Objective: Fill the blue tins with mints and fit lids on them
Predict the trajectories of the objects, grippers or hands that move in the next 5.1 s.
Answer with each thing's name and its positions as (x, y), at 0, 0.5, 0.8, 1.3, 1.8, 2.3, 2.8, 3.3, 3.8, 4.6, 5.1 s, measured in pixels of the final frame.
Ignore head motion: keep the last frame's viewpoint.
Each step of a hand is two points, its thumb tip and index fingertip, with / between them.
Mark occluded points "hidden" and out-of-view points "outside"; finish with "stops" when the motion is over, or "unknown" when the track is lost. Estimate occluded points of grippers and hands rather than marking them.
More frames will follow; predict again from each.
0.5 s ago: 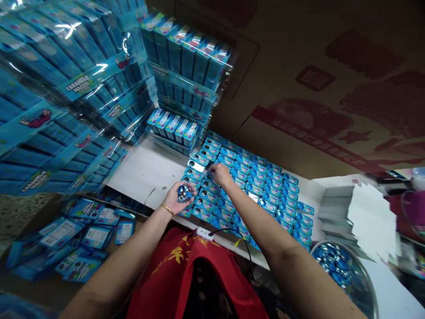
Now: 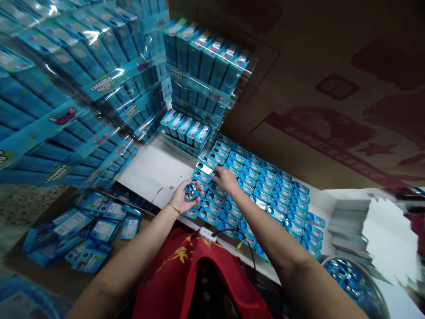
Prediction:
handful of small shiny blue round lids: (192, 191) (197, 194) (198, 195) (199, 200) (188, 197) (191, 198) (188, 199) (187, 204) (194, 210) (187, 202) (187, 207)
small blue round lid: hidden hidden hidden (206, 192) (215, 183) hidden hidden hidden hidden hidden hidden
left hand: (192, 180)/(198, 181) (199, 181)/(203, 184) (199, 182)/(204, 187) (203, 188)/(205, 189) (191, 186)/(194, 184) (196, 186)/(196, 186) (192, 186)/(194, 188) (191, 192)/(196, 193) (197, 197)/(202, 198) (186, 193)/(192, 192) (187, 198)/(195, 196)
right hand: (210, 178)/(211, 171) (206, 191)/(201, 185) (201, 193)/(198, 191) (205, 193)/(204, 187) (215, 185)/(215, 181) (208, 186)/(208, 181) (216, 190)/(215, 188) (207, 192)/(209, 187) (206, 198)/(204, 195) (197, 198)/(196, 193) (201, 206)/(197, 201)

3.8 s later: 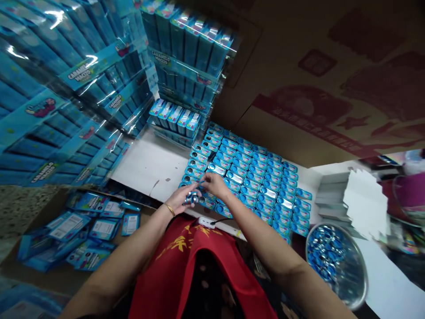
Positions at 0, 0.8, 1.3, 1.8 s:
handful of small shiny blue round lids: (193, 197) (184, 190) (185, 195) (169, 194)
small blue round lid: hidden (192, 183) (196, 190) (203, 191)
left hand: (194, 184)/(199, 185) (183, 182)/(188, 180) (185, 186)/(191, 184) (168, 187)/(173, 184)
right hand: (203, 185)/(201, 183) (194, 186)/(193, 181) (199, 192)/(194, 188) (203, 198)/(203, 190)

